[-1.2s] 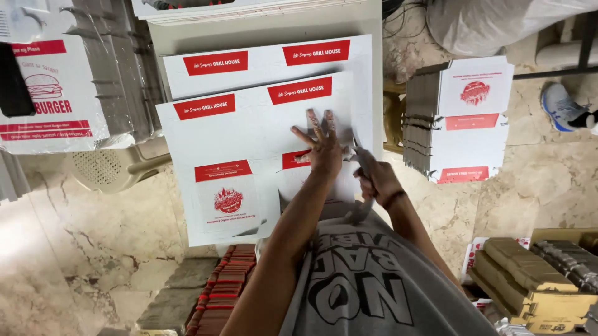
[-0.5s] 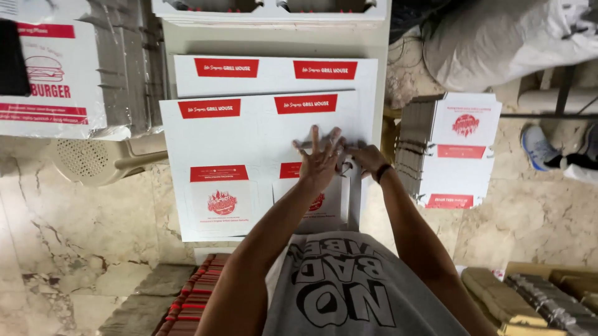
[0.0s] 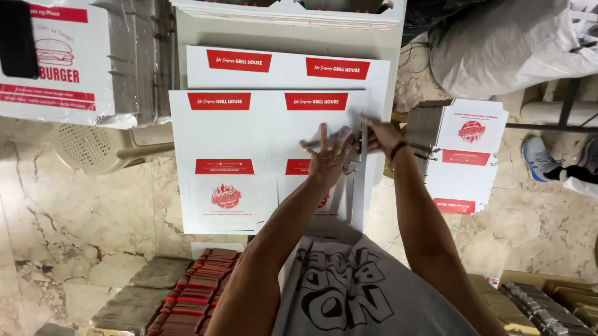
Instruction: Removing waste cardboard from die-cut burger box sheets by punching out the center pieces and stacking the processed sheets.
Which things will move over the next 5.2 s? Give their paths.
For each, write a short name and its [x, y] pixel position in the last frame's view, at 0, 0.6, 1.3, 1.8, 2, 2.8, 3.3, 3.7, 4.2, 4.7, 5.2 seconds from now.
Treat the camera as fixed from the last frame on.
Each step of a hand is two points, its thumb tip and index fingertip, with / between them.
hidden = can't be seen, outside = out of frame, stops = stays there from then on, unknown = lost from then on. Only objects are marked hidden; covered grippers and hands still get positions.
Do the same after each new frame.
white die-cut Grill House burger box sheet: [270, 162] [272, 162] [264, 165] [260, 166] [256, 170] [262, 170] [264, 168] [272, 168] [273, 171] [263, 166] [271, 165]
left hand: [337, 165]/[350, 142] [331, 173]/[343, 151] [235, 216]/[241, 189] [245, 213]/[247, 181] [236, 215]/[245, 185] [194, 196]/[185, 173] [201, 227]/[204, 229] [205, 213]/[207, 226] [187, 177]/[207, 190] [184, 168]/[205, 186] [188, 166]/[203, 176]
right hand: [357, 119]/[360, 132] [392, 157]/[378, 160] [256, 219]/[261, 230] [253, 224]/[255, 235] [234, 224]/[233, 231] [190, 244]/[201, 249] [204, 206]/[219, 215] [216, 204]/[224, 208] [190, 176]/[211, 187] [186, 177]/[200, 191] [197, 177]/[207, 185]

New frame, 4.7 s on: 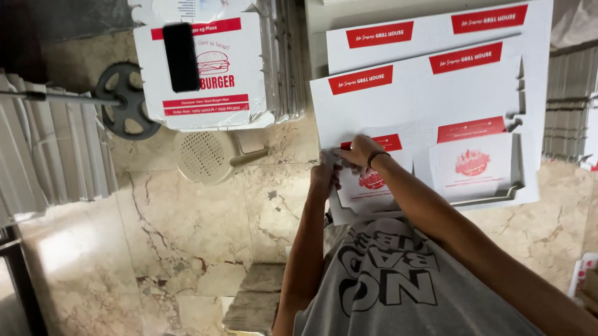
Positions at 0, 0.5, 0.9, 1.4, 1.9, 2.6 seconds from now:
white die-cut Grill House burger box sheet: [417, 132] [421, 130] [421, 132] [453, 132] [434, 133] [423, 131]
left hand: [319, 154]/[339, 169] [323, 151]/[333, 160] [322, 143]/[331, 157] [353, 120]/[368, 143] [332, 181]/[341, 187] [406, 135]/[381, 107]
right hand: [336, 155]/[350, 169] [341, 156]/[350, 163] [332, 154]/[345, 159] [346, 153]/[353, 157] [435, 174]/[442, 179] [414, 158]/[402, 165]

